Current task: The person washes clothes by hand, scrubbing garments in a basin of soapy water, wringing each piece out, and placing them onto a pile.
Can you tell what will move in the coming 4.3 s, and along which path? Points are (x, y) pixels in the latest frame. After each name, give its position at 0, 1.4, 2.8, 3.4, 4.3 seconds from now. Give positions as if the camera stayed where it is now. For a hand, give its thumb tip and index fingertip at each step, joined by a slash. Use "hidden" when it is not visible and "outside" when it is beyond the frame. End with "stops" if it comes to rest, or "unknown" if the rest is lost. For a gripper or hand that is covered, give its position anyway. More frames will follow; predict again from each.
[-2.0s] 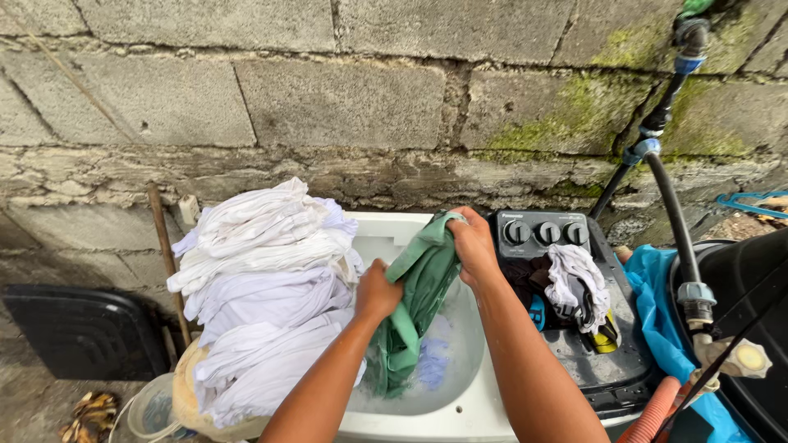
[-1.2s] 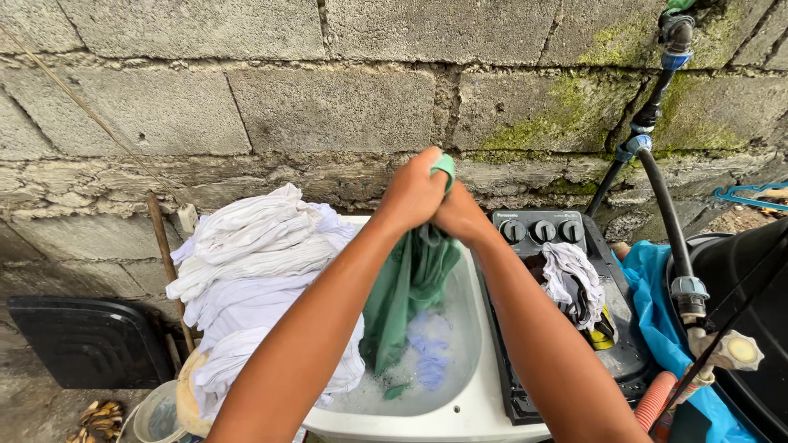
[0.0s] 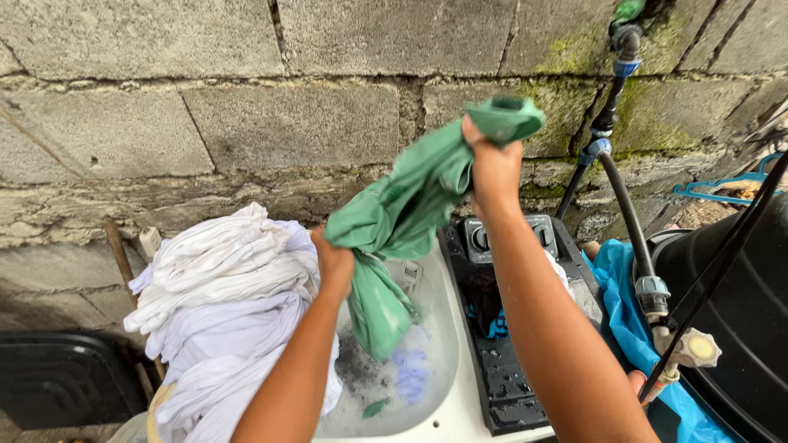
green shirt: (406, 209) (394, 273) (347, 318) (381, 286) (386, 288)
left hand: (346, 233)/(333, 226) (336, 277)/(372, 259) (381, 303)/(376, 284) (326, 272)/(333, 259) (365, 311)/(375, 300)
right hand: (466, 122)/(476, 111) (393, 268)/(421, 240) (340, 311)/(330, 299) (419, 272)/(423, 270) (393, 223)/(400, 216)

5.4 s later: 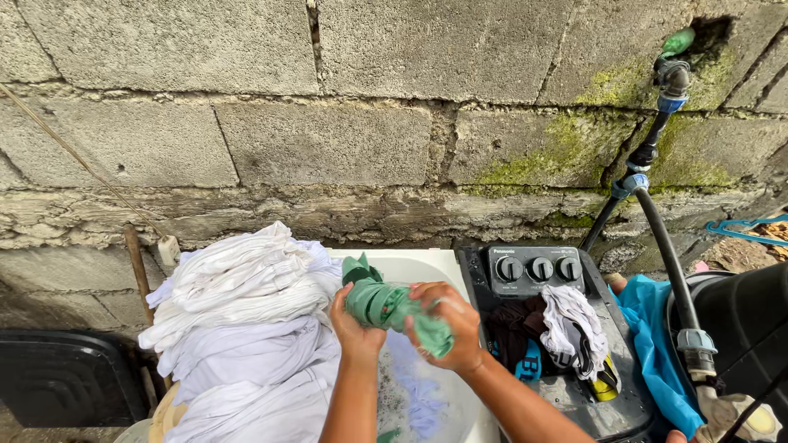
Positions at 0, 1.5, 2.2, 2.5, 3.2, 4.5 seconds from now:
green shirt: (392, 308) (411, 355) (415, 349) (427, 343) (456, 331) (197, 304)
left hand: (349, 284)/(360, 279) (453, 411)/(455, 409) (442, 405)/(457, 399) (440, 399)/(460, 391) (416, 331)/(391, 313) (131, 347)/(89, 302)
right hand: (407, 315)/(428, 319) (387, 323)/(387, 311) (397, 315)/(396, 300) (406, 307)/(409, 294) (423, 236)/(432, 230) (322, 202)/(313, 196)

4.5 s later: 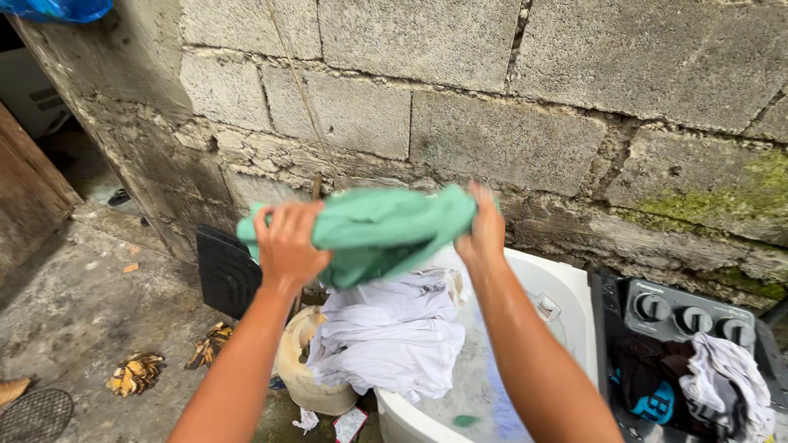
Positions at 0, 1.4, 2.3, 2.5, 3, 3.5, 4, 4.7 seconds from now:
green shirt: (376, 231) (364, 303) stops
green shirt: (464, 421) (464, 421) (464, 421) (464, 421) (464, 421) (464, 421) (464, 421) (489, 372)
left hand: (329, 244)/(322, 205) (488, 312)/(490, 303) (448, 385)/(440, 363) (443, 387)/(440, 368) (441, 397)/(436, 375) (439, 392)/(437, 371) (447, 399)/(442, 376) (484, 408)/(471, 354)
right hand: (478, 189)/(471, 183) (548, 319)/(528, 318) (521, 369)/(516, 367) (499, 380)/(498, 377) (497, 386)/(496, 368) (437, 425)/(429, 413) (479, 430)/(475, 429) (540, 330)/(533, 330)

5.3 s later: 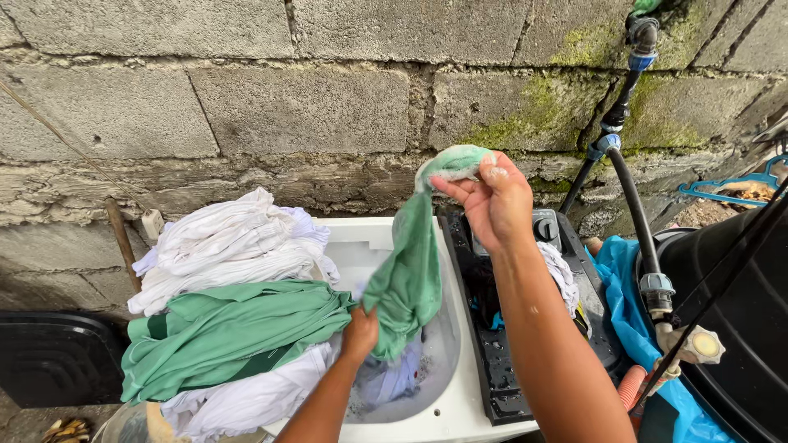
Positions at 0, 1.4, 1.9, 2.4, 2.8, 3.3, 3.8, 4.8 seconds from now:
green shirt: (409, 271) (392, 235) (401, 222) (405, 232) (396, 298) (397, 288) (400, 303) (431, 263)
lavender garment: (392, 372) (386, 358) (390, 351) (380, 377) stops
left hand: (381, 308)/(376, 301) (396, 274)/(376, 263) (400, 337)/(378, 321) (396, 302)/(394, 299) (373, 268)/(381, 281) (379, 246)/(380, 251) (380, 237)/(377, 237) (369, 269)/(367, 256)
right hand: (485, 162)/(470, 156) (419, 205)/(410, 204) (437, 173)/(426, 167) (448, 177)/(434, 170) (407, 278)/(406, 265) (429, 288)/(415, 273) (416, 238)/(418, 242) (506, 159)/(494, 163)

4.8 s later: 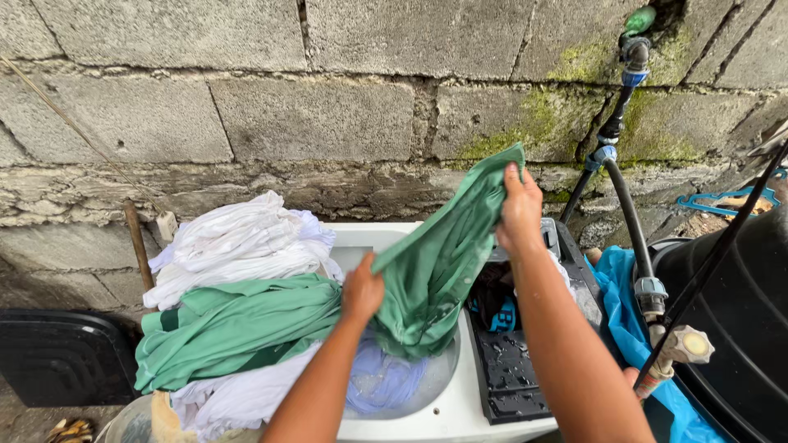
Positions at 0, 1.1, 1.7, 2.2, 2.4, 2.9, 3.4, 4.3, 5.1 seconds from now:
green shirt: (437, 265) (410, 183) (445, 196) (396, 251) (390, 245) (398, 253) (401, 252) (402, 254) (396, 265)
left hand: (377, 271)/(375, 258) (431, 297)/(375, 229) (410, 262)/(399, 243) (384, 208)/(366, 196) (374, 197)/(357, 189) (380, 209)/(362, 199) (384, 205)/(366, 196) (382, 202)/(364, 192) (378, 213)/(363, 205)
right hand: (510, 166)/(499, 170) (447, 100)/(430, 91) (525, 94)/(508, 84) (427, 266)/(432, 261) (413, 289)/(410, 300) (397, 290)/(396, 286) (419, 306)/(415, 309) (417, 323)/(416, 306) (421, 326)/(414, 317)

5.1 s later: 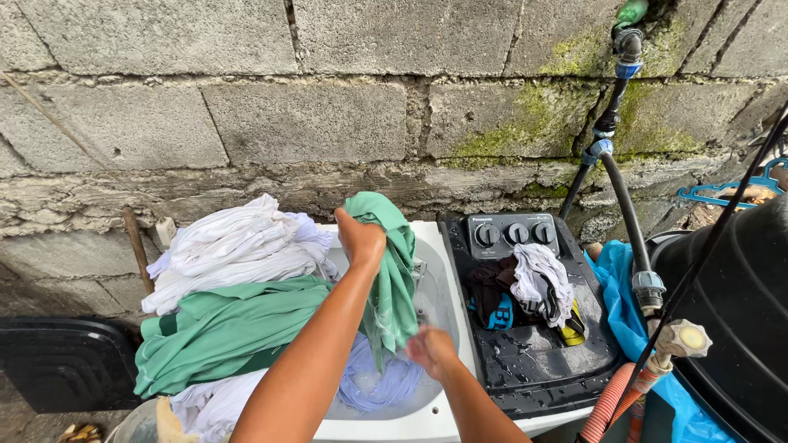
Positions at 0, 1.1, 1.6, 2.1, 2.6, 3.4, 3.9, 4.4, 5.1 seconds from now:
green shirt: (390, 271) (388, 268) (411, 274) (416, 268) (419, 282) (408, 278) (365, 282) (402, 266) (399, 284)
left hand: (370, 218)/(355, 211) (370, 220)/(364, 204) (406, 243)/(395, 209) (375, 274)/(431, 277) (355, 260)/(383, 246) (392, 291)/(413, 300) (406, 286)/(416, 280) (349, 249)/(358, 243) (372, 279)/(375, 269)
right hand: (419, 331)/(411, 322) (420, 293)/(434, 262) (401, 247)/(417, 210) (407, 269)/(422, 239) (470, 271)/(457, 262) (392, 226)/(422, 207) (360, 285)/(351, 253) (431, 265)/(443, 264) (409, 237)/(428, 230)

